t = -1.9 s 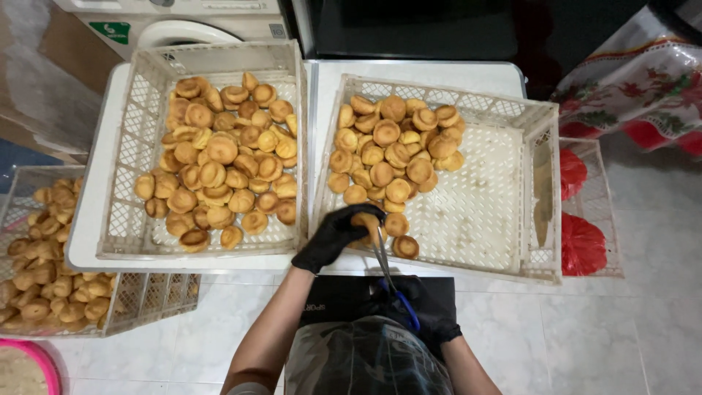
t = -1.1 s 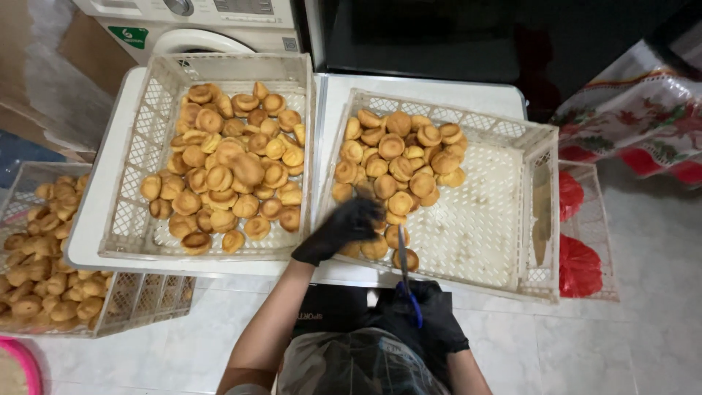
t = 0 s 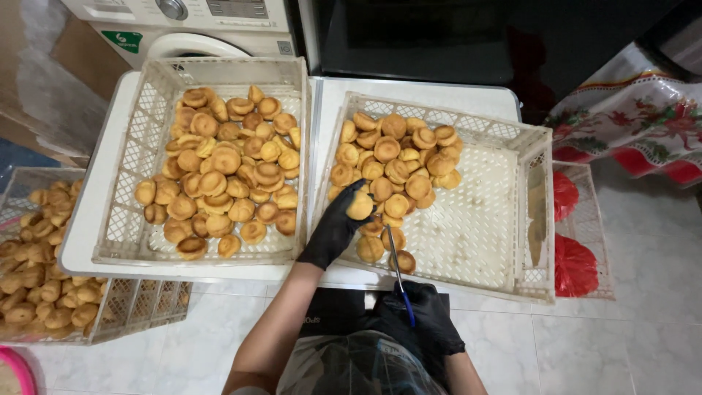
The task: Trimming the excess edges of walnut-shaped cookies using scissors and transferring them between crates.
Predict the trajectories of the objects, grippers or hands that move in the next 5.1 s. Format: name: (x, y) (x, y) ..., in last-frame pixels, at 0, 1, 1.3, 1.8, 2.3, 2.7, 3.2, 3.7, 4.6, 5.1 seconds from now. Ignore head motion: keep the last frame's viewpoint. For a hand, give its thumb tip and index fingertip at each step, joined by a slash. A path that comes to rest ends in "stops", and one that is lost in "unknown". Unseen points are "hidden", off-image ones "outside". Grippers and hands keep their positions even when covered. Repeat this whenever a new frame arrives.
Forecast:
golden walnut-shaped cookie: (359, 205) (367, 215) (379, 235) (291, 194) hidden hidden hidden hidden hidden hidden
golden walnut-shaped cookie: (372, 226) (372, 226) (372, 226) (372, 226) hidden hidden hidden (372, 227) (372, 214) (385, 243)
left hand: (365, 204)/(364, 183) (372, 234)/(365, 202) (382, 254)/(378, 216) (332, 199)/(337, 183) (374, 242)/(384, 222) (373, 246)/(379, 219) (380, 239)/(375, 217) (377, 237)/(369, 214) (373, 216)/(374, 194) (376, 235)/(382, 223)
right hand: (387, 298)/(399, 306) (391, 307)/(388, 290) (385, 302)/(381, 292) (396, 298)/(393, 291) (394, 293)/(399, 300) (392, 293)/(395, 295) (391, 293)/(400, 302) (389, 293)/(396, 302) (399, 309)/(398, 289) (396, 306)/(397, 302)

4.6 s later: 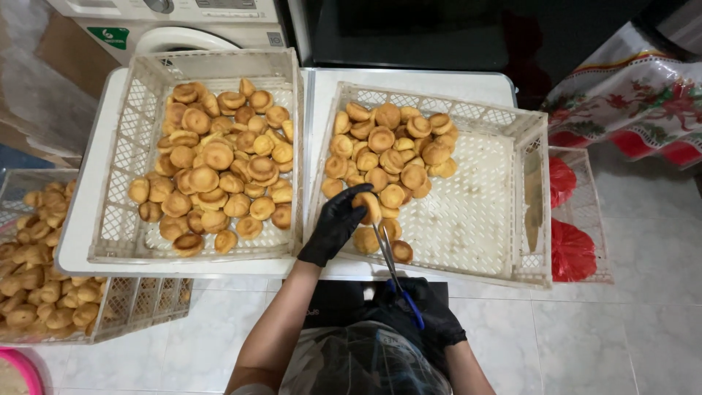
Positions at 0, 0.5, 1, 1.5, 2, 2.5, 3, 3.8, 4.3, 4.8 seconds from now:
blue-handled scissors: (395, 279) (401, 276) (405, 268) (404, 265) (404, 265) (396, 276) (405, 272) (418, 260) (417, 261) (400, 273)
golden walnut-shaped cookie: (367, 206) (382, 235) (237, 85) hidden hidden hidden hidden hidden hidden hidden
golden walnut-shaped cookie: (365, 239) (370, 239) (373, 239) (380, 204) (370, 199) (368, 205) (387, 236) hidden hidden hidden
golden walnut-shaped cookie: (389, 229) (389, 229) (389, 229) (389, 229) (389, 229) (389, 229) (390, 231) (391, 234) (390, 204) (373, 203)
left hand: (368, 209)/(369, 186) (372, 228)/(378, 215) (374, 248)/(376, 230) (386, 214)/(391, 194) (368, 205)/(367, 176) (377, 226)/(365, 187) (384, 248)/(388, 216) (391, 233)/(398, 227) (389, 208)/(393, 189) (383, 219)/(369, 180)
right hand: (397, 301)/(395, 281) (394, 299)/(395, 294) (398, 286)/(399, 291) (396, 286)/(399, 288) (394, 285)/(399, 287) (394, 297)/(394, 280) (397, 295)/(398, 284) (405, 273)/(411, 286) (405, 275)/(407, 284) (400, 289)/(409, 281)

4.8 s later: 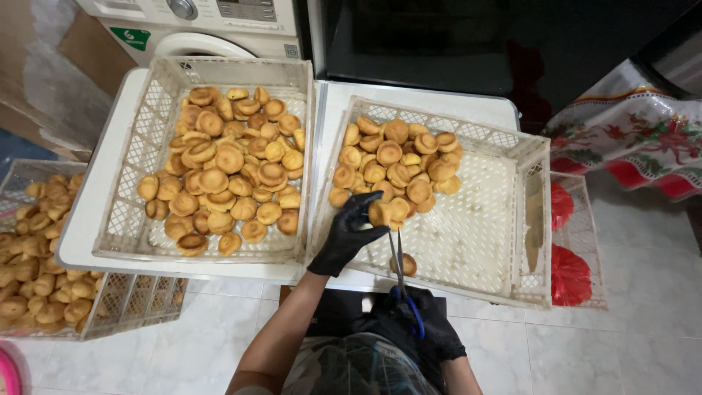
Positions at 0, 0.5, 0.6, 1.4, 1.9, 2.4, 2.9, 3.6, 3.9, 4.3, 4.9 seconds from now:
blue-handled scissors: (401, 285) (399, 283) (399, 281) (421, 275) (418, 275) (406, 288) (403, 285) (424, 277) (417, 276) (421, 274) (408, 285)
golden walnut-shaped cookie: (381, 213) (387, 228) (391, 232) (285, 94) stops
browned walnut-shaped cookie: (404, 264) (404, 264) (404, 264) (404, 264) (402, 265) (385, 210) (381, 208) (301, 160) hidden hidden hidden
golden walnut-shaped cookie: hidden hidden hidden (400, 209) (400, 209) (400, 209) (400, 209) (400, 209) (395, 210) (388, 210) (377, 210)
left hand: (389, 230)/(377, 191) (391, 246)/(391, 211) (393, 254)/(394, 215) (413, 261)/(420, 245) (407, 268)/(422, 253) (382, 209)/(382, 186) (380, 210)/(381, 188) (378, 211)/(361, 167) (409, 229)/(423, 210) (399, 226)/(397, 222) (377, 207)/(379, 189)
right hand: (400, 301)/(409, 293) (389, 297)/(389, 290) (387, 297)/(387, 292) (407, 288)/(409, 296) (403, 290)/(408, 295) (404, 312)/(405, 293) (401, 313)/(400, 291) (408, 293)/(415, 301) (405, 291)/(406, 294) (410, 285)/(406, 293) (405, 301)/(404, 287)

